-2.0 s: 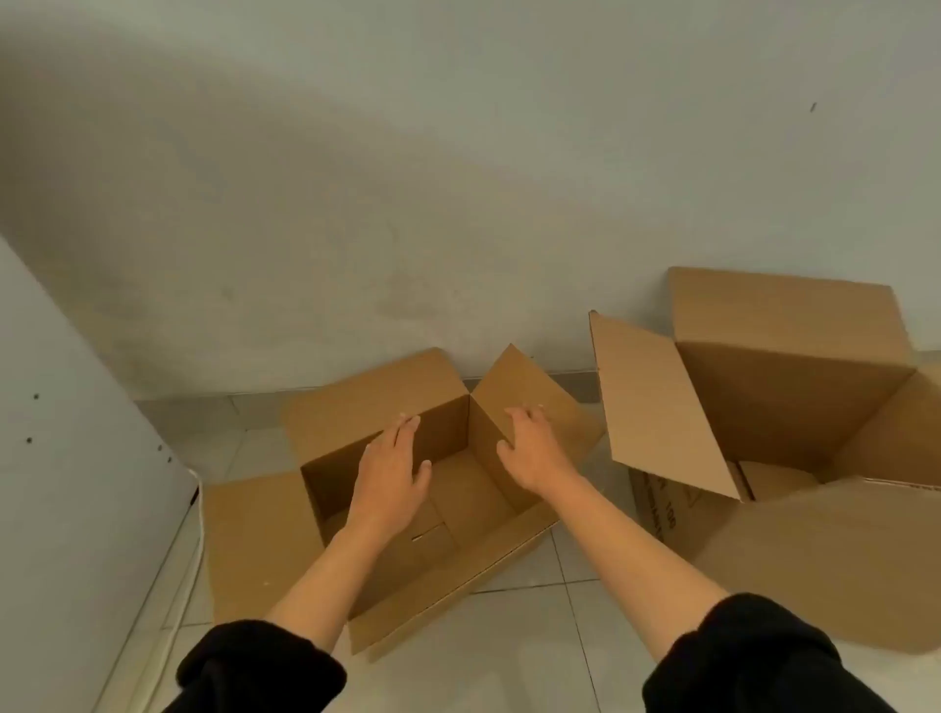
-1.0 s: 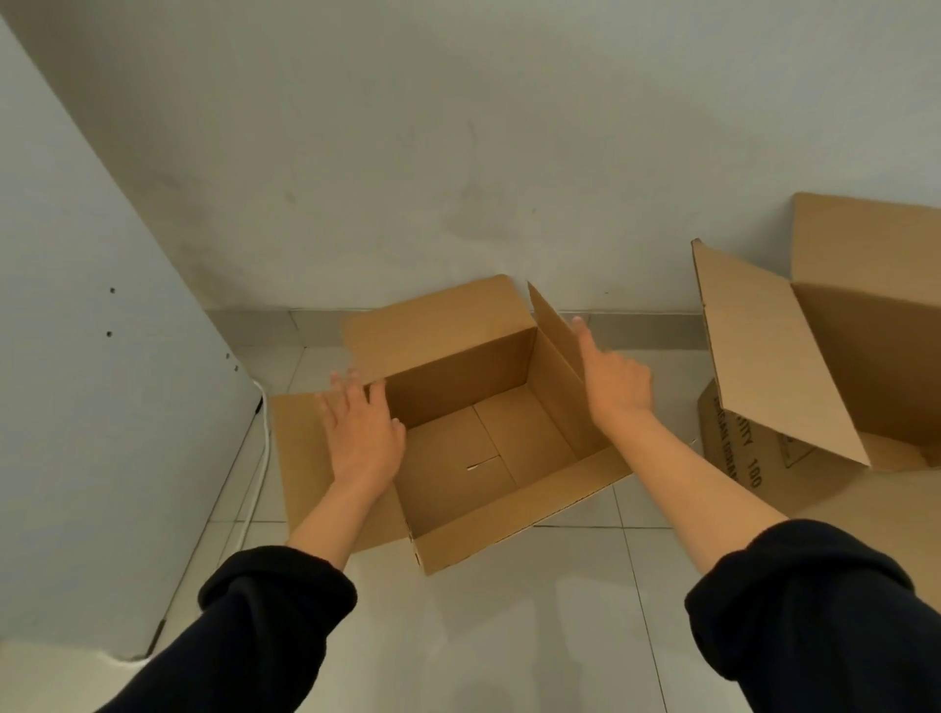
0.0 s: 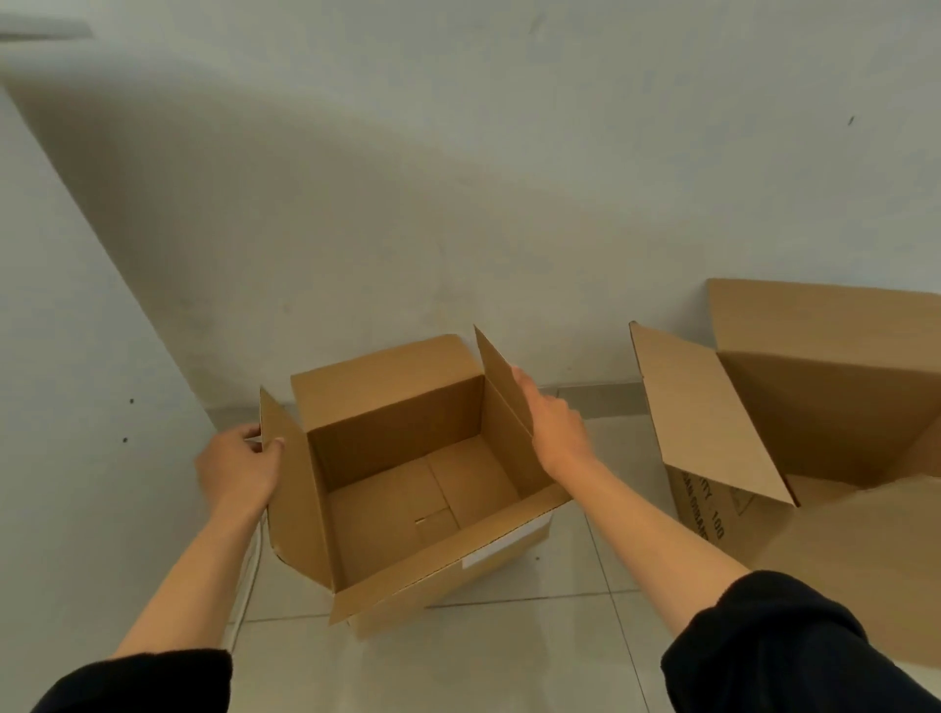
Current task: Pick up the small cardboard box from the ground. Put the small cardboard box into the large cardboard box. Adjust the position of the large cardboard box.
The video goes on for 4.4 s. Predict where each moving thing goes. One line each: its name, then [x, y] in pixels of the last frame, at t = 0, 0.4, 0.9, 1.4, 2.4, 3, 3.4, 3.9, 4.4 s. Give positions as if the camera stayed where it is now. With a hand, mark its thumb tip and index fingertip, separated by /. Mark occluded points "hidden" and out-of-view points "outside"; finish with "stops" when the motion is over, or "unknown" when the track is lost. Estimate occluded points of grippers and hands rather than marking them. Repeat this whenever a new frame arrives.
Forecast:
small cardboard box: [415, 478] [410, 396] [494, 241] outside outside outside outside outside outside
large cardboard box: [809, 470] [809, 470] [809, 470] [809, 470] [809, 470] [809, 470] [809, 470] [840, 482] [904, 516]
left hand: [281, 433]/[266, 425] [243, 322]/[219, 307] [265, 106]/[244, 95] [730, 69]/[698, 72] [893, 295]/[848, 276] outside outside outside [857, 483]/[849, 457]
right hand: [548, 426]/[521, 364] [596, 349]/[565, 282] [786, 192]/[798, 97] outside outside outside outside outside outside

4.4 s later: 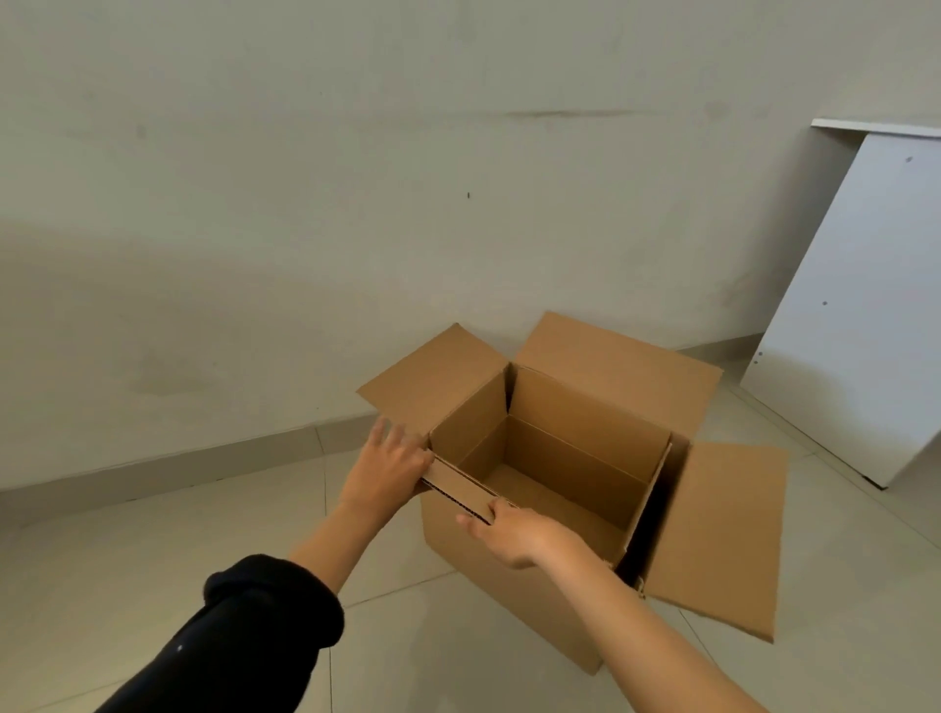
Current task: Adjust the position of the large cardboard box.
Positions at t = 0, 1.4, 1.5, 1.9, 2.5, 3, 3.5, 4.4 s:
small cardboard box: [556, 468] [592, 458] [603, 451] [638, 422] [694, 390] [780, 396] [793, 387] [796, 366]
large cardboard box: [556, 492] [584, 487] [595, 483] [639, 468] [676, 441] [723, 437] [732, 431] [739, 422]
left hand: [416, 491]/[414, 472] [515, 474]/[495, 440] [521, 472]/[507, 444] [567, 444]/[552, 421] [621, 410]/[606, 394] [682, 402]/[665, 397] [681, 404]/[669, 391] [681, 393]/[670, 394]
right hand: [457, 506]/[490, 497] [730, 542]/[743, 532] [736, 544]/[753, 535] [776, 515]/[799, 511] [828, 462]/[823, 460] [878, 467]/[896, 457] [884, 465]/[903, 461] [881, 449]/[911, 450]

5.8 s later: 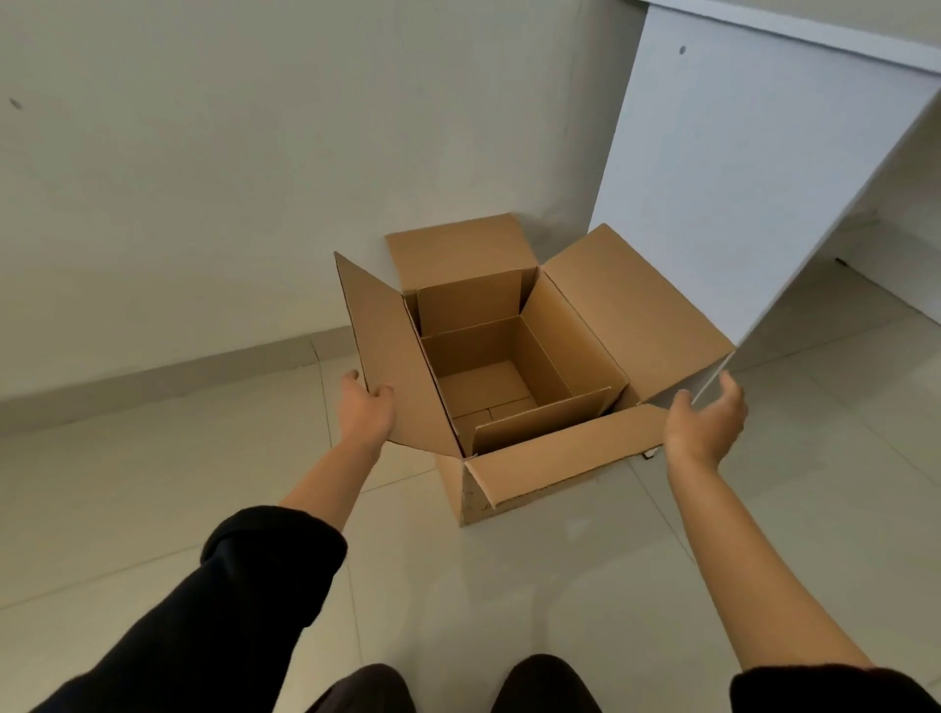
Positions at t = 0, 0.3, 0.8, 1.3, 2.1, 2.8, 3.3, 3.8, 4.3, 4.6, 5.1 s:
small cardboard box: [503, 365] [516, 368] [520, 365] [531, 361] [575, 353] [575, 350] [576, 350] [576, 350] [568, 348] stops
large cardboard box: [515, 390] [532, 389] [535, 383] [540, 382] [585, 372] [584, 368] [586, 368] [585, 369] [578, 371] stops
left hand: [383, 384]/[358, 371] [392, 412]/[381, 383] [386, 412]/[380, 381] [409, 401]/[396, 368] [459, 393]/[441, 367] [455, 405]/[431, 390] [462, 404]/[409, 366] [489, 405]/[487, 367] [485, 415]/[477, 391] [459, 402]/[466, 380] [476, 409]/[485, 376]
right hand: [686, 392]/[724, 373] [690, 380]/[701, 367] [667, 368]/[693, 368] [693, 357]/[688, 367] [634, 470]/[623, 403] [637, 432]/[615, 399] [636, 429]/[612, 400] [592, 459]/[556, 421] [566, 489]/[552, 432] [512, 439]/[512, 404] [522, 437]/[518, 400]

